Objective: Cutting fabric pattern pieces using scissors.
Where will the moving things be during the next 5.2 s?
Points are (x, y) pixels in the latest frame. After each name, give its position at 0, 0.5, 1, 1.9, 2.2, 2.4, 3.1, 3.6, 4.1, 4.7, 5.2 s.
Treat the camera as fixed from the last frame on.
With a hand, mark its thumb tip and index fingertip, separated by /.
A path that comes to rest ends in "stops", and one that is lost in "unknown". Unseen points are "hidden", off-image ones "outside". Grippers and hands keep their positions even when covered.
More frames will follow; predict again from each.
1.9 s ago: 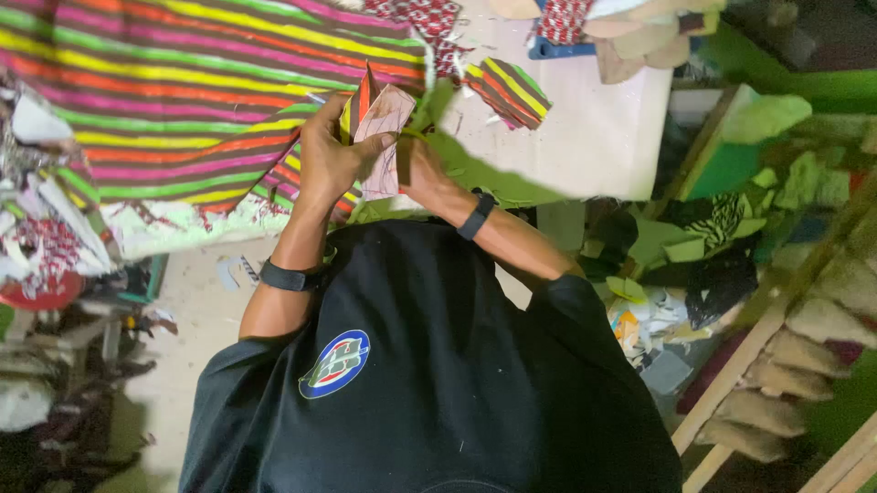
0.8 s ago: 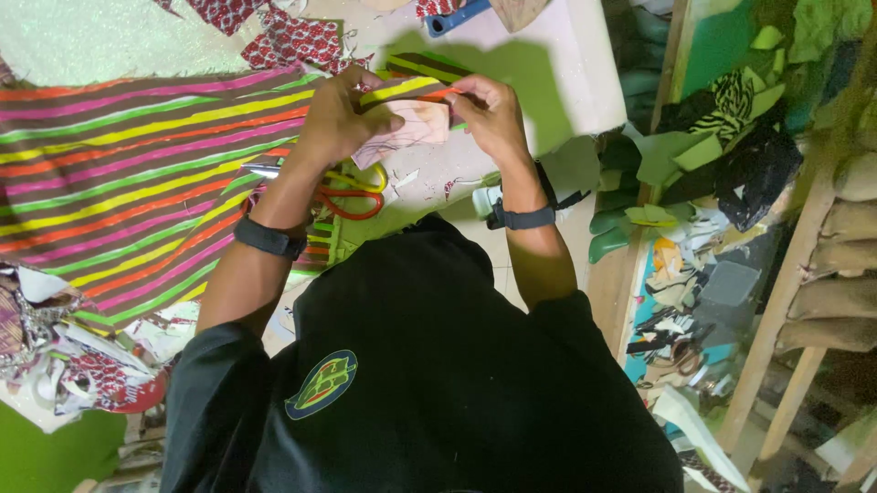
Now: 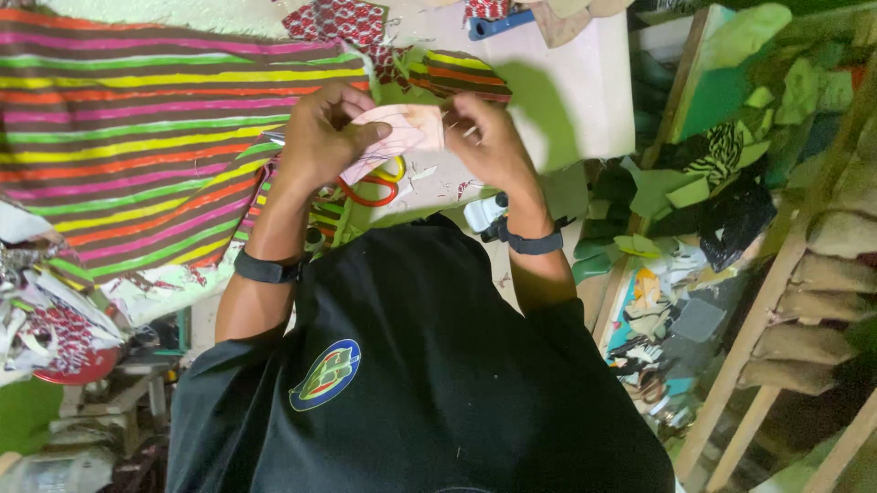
pink paper pattern template: (399, 134) (442, 111) (444, 85) (377, 83) (380, 80) (374, 78) (395, 101) (305, 130) (298, 137) (286, 151) (283, 159)
large striped fabric sheet: (158, 130) (158, 130) (158, 130) (158, 130) (158, 130) (158, 130) (206, 58) (305, 47) (304, 42) (308, 42) (300, 55)
left hand: (386, 128)/(371, 110) (433, 111)/(415, 95) (379, 114)/(371, 109) (279, 203)/(263, 188) (299, 181)/(279, 169) (320, 167)/(293, 158) (280, 144)/(276, 142) (284, 164)/(284, 159) (294, 180)/(263, 147) (275, 151)/(246, 146) (279, 160)/(275, 161)
right hand: (445, 123)/(450, 104) (467, 103)/(456, 98) (491, 45)/(474, 52) (425, 70)/(426, 63) (424, 72)/(423, 63) (424, 71)/(423, 64) (445, 102)/(446, 93) (349, 123)/(347, 115) (335, 128)/(336, 124) (322, 146)/(326, 143) (317, 150)/(326, 146)

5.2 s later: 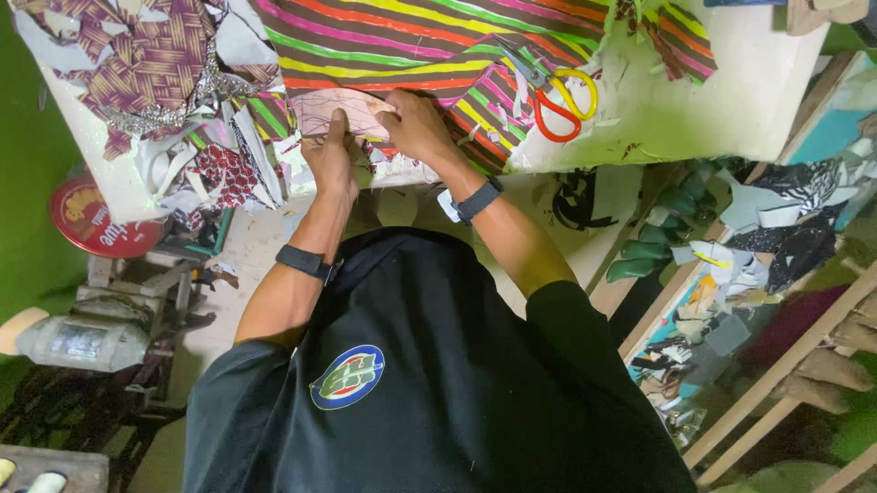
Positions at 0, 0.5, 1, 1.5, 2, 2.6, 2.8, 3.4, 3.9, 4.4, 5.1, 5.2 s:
pink paper pattern template: (343, 111) (341, 111) (343, 112) (345, 112) (342, 110) (342, 109) (342, 111) (336, 111) (340, 103) (333, 82) stops
scissors with red and yellow handles: (545, 86) (545, 86) (545, 86) (545, 86) (545, 86) (545, 86) (545, 86) (546, 80) (541, 97) (536, 191) (435, 253) (430, 255)
large striped fabric sheet: (432, 52) (434, 50) (434, 50) (441, 53) (443, 52) (447, 52) (449, 53) (440, 58) (445, 69) (428, 86) (431, 137) (438, 139)
left hand: (339, 111)/(333, 110) (334, 106)/(335, 105) (341, 112)/(337, 101) (305, 106)/(335, 96) (356, 114)/(350, 109) (366, 116)/(352, 106) (364, 118)/(355, 113) (357, 116)/(350, 111) (361, 110)/(347, 95) (358, 88)/(350, 78) (352, 82)/(349, 78) (359, 84)/(354, 81)
right hand: (378, 114)/(388, 112) (377, 115)/(385, 116) (379, 117)/(387, 119) (379, 117)/(387, 120) (379, 116)/(388, 120) (378, 115)/(393, 115) (381, 120)/(399, 112) (559, 117)/(573, 93) (552, 129)/(564, 110) (502, 221)/(508, 192) (456, 246)/(411, 255) (451, 241)/(404, 256)

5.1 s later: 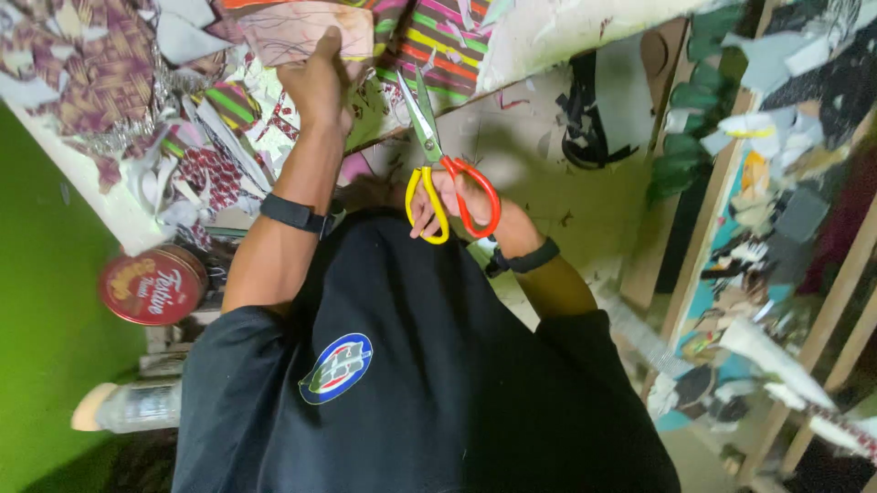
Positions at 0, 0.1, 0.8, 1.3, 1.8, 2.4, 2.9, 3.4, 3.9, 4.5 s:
pink paper pattern template: (308, 33) (314, 30) (315, 40) (302, 52) (308, 58) (314, 62) (317, 66) (322, 72) (322, 81) (324, 84)
scissors with red and yellow handles: (437, 162) (433, 163) (402, 157) (372, 137) (386, 142) (386, 144) (389, 146) (389, 151) stops
large striped fabric sheet: (408, 27) (416, 23) outside outside outside outside outside outside stops
left hand: (333, 32)/(331, 31) (340, 30)/(336, 31) (342, 39)/(336, 43) (324, 50)/(321, 48) (333, 55)/(329, 53) (336, 60)/(330, 57) (341, 63)/(331, 57) (346, 69)/(331, 64) (343, 79)/(334, 75) (345, 81)/(326, 74)
right hand: (468, 176)/(425, 203) (461, 171)/(418, 206) (422, 162)/(366, 194) (363, 158)/(359, 165) (362, 169)/(365, 167) (393, 166)/(371, 166) (400, 175)/(376, 180) (398, 175)/(378, 184) (389, 176)/(379, 183) (391, 179)/(374, 181)

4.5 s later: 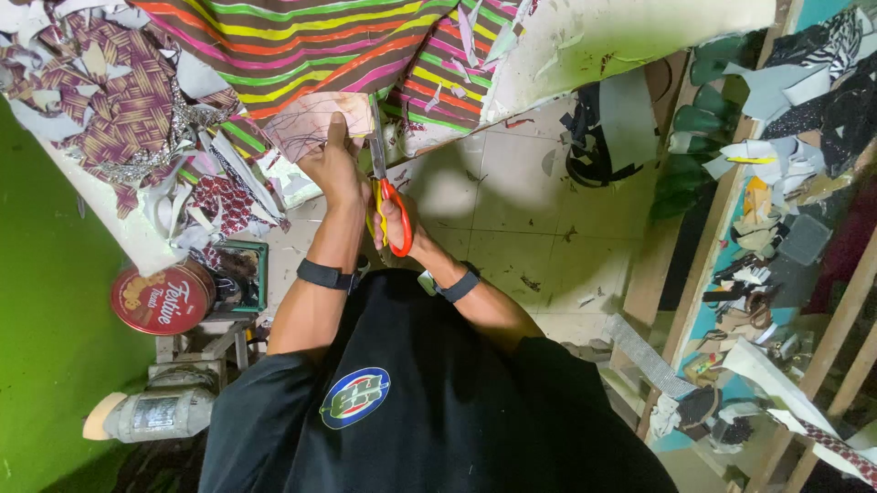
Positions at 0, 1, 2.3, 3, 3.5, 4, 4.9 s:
pink paper pattern template: (318, 120) (324, 128) (319, 113) (332, 112) (335, 111) (330, 104) (328, 108)
scissors with red and yellow handles: (381, 179) (382, 177) (382, 160) (396, 164) (401, 165) (401, 160) (407, 155)
large striped fabric sheet: (329, 47) (331, 43) (337, 38) (349, 35) (347, 31) (344, 25) (336, 22)
left hand: (338, 116)/(319, 110) (340, 123)/(324, 119) (337, 110)/(324, 108) (350, 110)/(343, 112) (352, 109)/(336, 100) stops
right hand: (388, 205)/(373, 206) (381, 192)/(381, 210) (391, 187)/(374, 188) (415, 189)/(384, 192) (416, 195)/(394, 198) (416, 187)/(399, 197) (450, 177)/(386, 189)

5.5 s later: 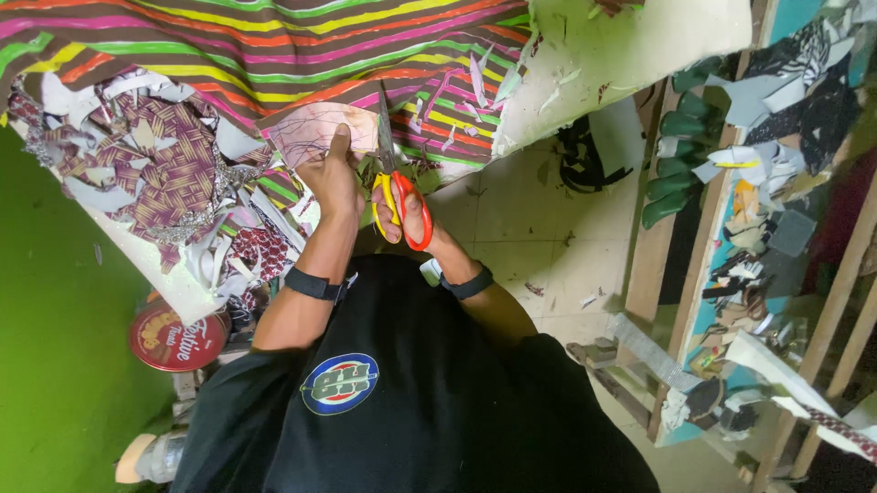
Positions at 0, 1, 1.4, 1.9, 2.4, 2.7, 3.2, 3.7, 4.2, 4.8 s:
pink paper pattern template: (322, 131) (325, 129) (330, 127) (321, 132) (330, 120) (319, 124) (319, 131) (328, 156) stops
scissors with red and yellow handles: (391, 171) (392, 173) (396, 172) (401, 179) (440, 159) (437, 139) (437, 137) (429, 149) (420, 152) (418, 150)
large striped fabric sheet: (329, 52) (328, 54) (332, 52) (331, 58) (366, 45) (368, 47) (367, 55) (372, 63) (370, 70) (373, 73)
left hand: (344, 127)/(336, 125) (343, 128)/(332, 124) (348, 126)/(334, 123) (342, 133)/(334, 134) (354, 124)/(341, 116) (343, 129)/(330, 117) (342, 131)/(324, 119) (347, 155)/(326, 146) (346, 161)/(332, 153) (349, 160)/(338, 156)
right hand: (418, 197)/(377, 200) (417, 203)/(378, 203) (424, 209)/(384, 201) (426, 208)/(392, 211) (481, 172)/(445, 193) (476, 145)/(450, 172) (470, 133)/(454, 170) (454, 145)/(453, 179) (441, 138)/(446, 179) (445, 134)/(445, 178)

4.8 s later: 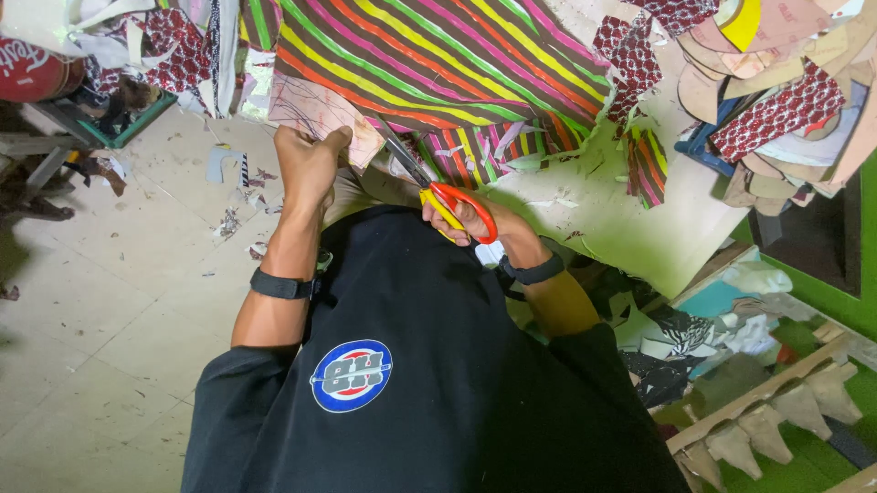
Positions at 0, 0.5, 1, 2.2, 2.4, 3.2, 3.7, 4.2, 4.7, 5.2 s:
pink paper pattern template: (326, 114) (325, 116) (327, 118) (325, 121) (325, 121) (328, 120) (326, 119) (310, 111) (295, 103) (292, 105)
scissors with red and yellow handles: (429, 188) (427, 188) (426, 186) (429, 185) (428, 185) (425, 181) (423, 177) (408, 171) (391, 167) (388, 172)
large striped fabric sheet: (436, 71) (435, 72) (436, 74) (436, 76) (436, 75) (436, 73) (435, 71) (420, 58) (411, 58) (411, 70)
left hand: (349, 131)/(337, 113) (351, 131)/(332, 105) (348, 131)/(329, 103) (347, 133)/(329, 109) (348, 133)/(332, 112) (349, 134)/(336, 116) (348, 132)/(334, 111) (331, 123)/(316, 110) (320, 121)/(299, 92) (326, 127)/(305, 106)
right hand: (469, 209)/(430, 221) (461, 207)/(428, 219) (461, 207)/(427, 218) (462, 209)/(430, 217) (462, 207)/(434, 218) (459, 203)/(426, 216) (457, 202)/(429, 210) (424, 200)/(411, 202) (389, 188)/(400, 202) (388, 191)/(389, 200)

